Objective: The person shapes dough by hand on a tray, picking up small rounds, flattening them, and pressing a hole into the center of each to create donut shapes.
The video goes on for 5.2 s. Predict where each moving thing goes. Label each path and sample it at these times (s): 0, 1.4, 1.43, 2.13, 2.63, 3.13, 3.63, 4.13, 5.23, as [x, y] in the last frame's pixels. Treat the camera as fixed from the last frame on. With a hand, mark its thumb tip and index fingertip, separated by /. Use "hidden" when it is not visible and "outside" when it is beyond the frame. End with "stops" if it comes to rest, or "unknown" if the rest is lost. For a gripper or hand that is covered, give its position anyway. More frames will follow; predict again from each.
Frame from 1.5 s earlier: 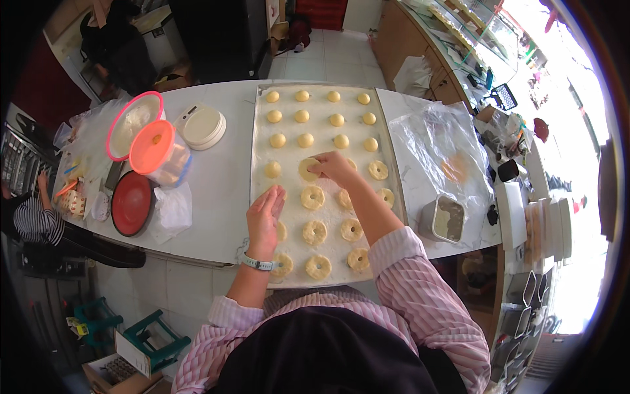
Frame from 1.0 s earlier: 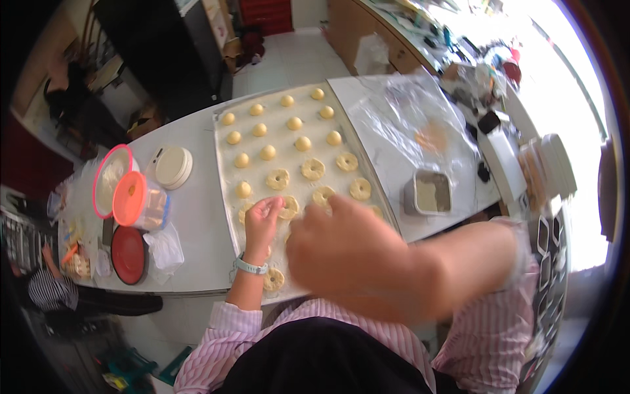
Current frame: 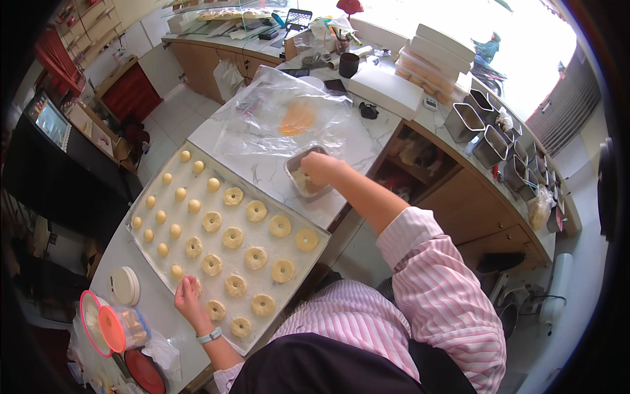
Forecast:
pale dough piece: [177, 271] [177, 271] [177, 271] [177, 271] [177, 271] [183, 269] [197, 297] [202, 296] [222, 303]
left hand: [184, 279]/[187, 275] [207, 276]/[230, 259] [203, 277]/[226, 259] [184, 352]/[186, 332] [186, 353]/[185, 337] [189, 353]/[188, 339] [192, 307]/[198, 299] [203, 299]/[207, 290] [209, 302]/[211, 293]
right hand: [314, 183]/[314, 179] [247, 244]/[239, 229] [240, 259]/[229, 242] [192, 289]/[176, 272] [184, 273]/[173, 266] [188, 265]/[184, 265] [201, 302]/[193, 292] [210, 299]/[203, 290] [220, 298]/[214, 289]

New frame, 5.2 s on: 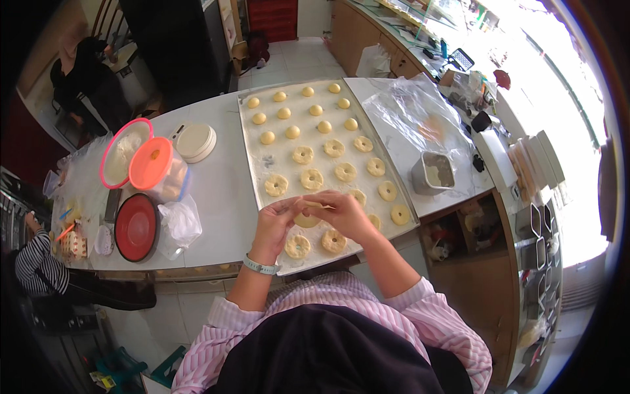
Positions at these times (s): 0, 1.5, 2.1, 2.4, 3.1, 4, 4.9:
pale dough piece: [308, 214] [341, 184] [306, 184] [268, 163] hidden [269, 159] [269, 159]
left hand: [299, 204]/[302, 199] [330, 179]/[332, 179] [293, 178]/[295, 180] [239, 197]/[242, 197] [295, 171]/[283, 152] [279, 153]/[303, 147] [293, 160]/[309, 155]
right hand: [314, 208]/[311, 198] [341, 180]/[334, 173] [306, 184]/[301, 182] [271, 164]/[270, 158] [434, 179]/[434, 176] [340, 137]/[346, 120] [350, 135]/[350, 131]

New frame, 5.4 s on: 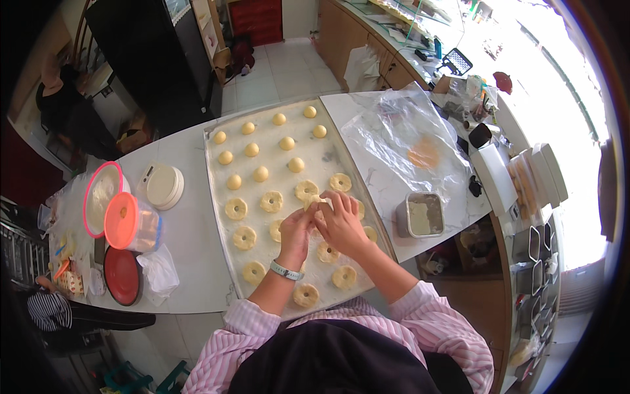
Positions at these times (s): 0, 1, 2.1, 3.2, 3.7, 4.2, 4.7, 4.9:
pale dough piece: [316, 204] [332, 225] [333, 228] [338, 231] [335, 224] [329, 158] stops
left hand: [309, 205]/[316, 206] [328, 221]/[328, 209] [330, 221]/[333, 219] [334, 220]/[336, 219] [330, 211]/[331, 209] [272, 216]/[274, 211] [294, 207]/[299, 203] [304, 201]/[327, 204]
right hand: [317, 222]/[320, 206] [341, 223]/[339, 208] [346, 223]/[343, 215] [350, 225]/[350, 214] [338, 221]/[332, 209] [342, 154]/[341, 149] [418, 215]/[416, 212] [389, 207]/[388, 202]

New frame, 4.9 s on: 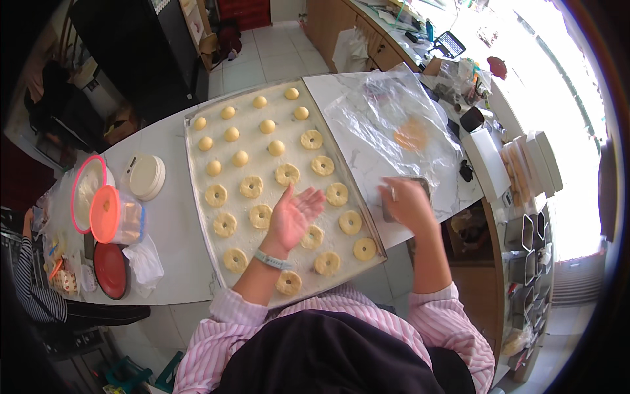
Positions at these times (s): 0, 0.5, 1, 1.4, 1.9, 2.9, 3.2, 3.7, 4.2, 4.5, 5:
pale dough piece: [276, 148] [276, 148] [277, 148] [274, 150] [262, 202] [279, 214] [283, 219] [290, 219] [286, 217] [287, 216] [277, 148]
left hand: [289, 184]/[312, 188] [213, 202]/[245, 189] [214, 215]/[234, 202] [220, 216]/[236, 205] [265, 201]/[275, 201] [281, 201]/[284, 191] [283, 201]/[287, 195] [289, 202]/[293, 199] [287, 198]/[292, 199] [288, 196]/[294, 197] [244, 198]/[245, 194]
right hand: [379, 192]/[378, 187] [272, 164]/[277, 139] [290, 149]/[283, 140] [287, 153]/[285, 149] [276, 213]/[275, 196] [298, 200]/[295, 189] [298, 203]/[294, 190] [304, 202]/[302, 191] [304, 200]/[302, 191] [300, 200]/[299, 187] [282, 149]/[282, 147]

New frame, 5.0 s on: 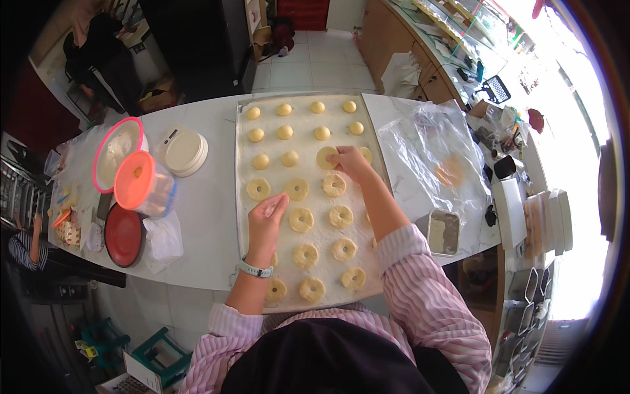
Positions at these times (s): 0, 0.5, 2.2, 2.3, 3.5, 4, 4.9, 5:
pale dough piece: [289, 159] [289, 159] [287, 159] [287, 159] [312, 215] [319, 225] [325, 234] [324, 227]
left hand: [287, 199]/[286, 195] [288, 198]/[292, 196] [229, 216]/[246, 205] [231, 216]/[247, 205] [309, 207]/[308, 196] [314, 210]/[317, 205] [323, 216]/[327, 216] [320, 212]/[324, 212]
right hand: [326, 158]/[325, 156] [445, 222]/[444, 221] [297, 164]/[294, 160] [296, 165]/[294, 159] [324, 211]/[323, 197] [332, 217]/[329, 204] [332, 221]/[330, 210] [335, 220]/[334, 209]

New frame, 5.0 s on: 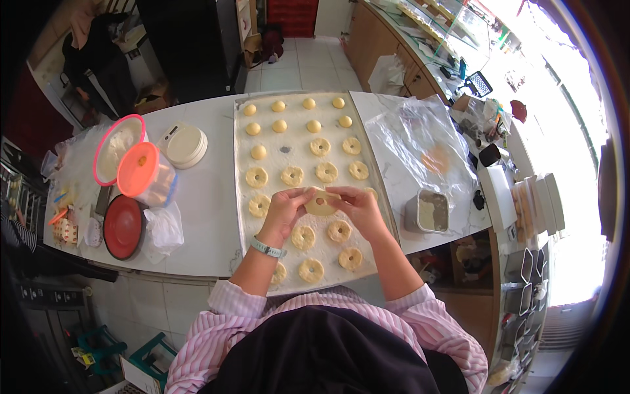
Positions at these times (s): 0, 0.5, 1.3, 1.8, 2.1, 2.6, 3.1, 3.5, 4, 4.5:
pale dough piece: [320, 202] [323, 205] [317, 197] [284, 176] [286, 146] [285, 147] [288, 150] [327, 171] [317, 194] [322, 205]
left hand: [315, 192]/[319, 194] [318, 192]/[322, 195] [309, 180]/[317, 189] [250, 178]/[265, 174] [240, 188]/[256, 188] [267, 175]/[269, 174] [286, 147]/[284, 143] [315, 166]/[316, 159] [309, 186]/[313, 185] [320, 193]/[323, 191]
right hand: [330, 200]/[328, 190] [330, 197]/[327, 189] [319, 195]/[315, 184] [290, 174]/[286, 174] [291, 149]/[289, 147] [421, 164]/[420, 161] [442, 210]/[444, 207] [335, 178]/[338, 164] [322, 192]/[316, 177] [327, 196]/[319, 184]

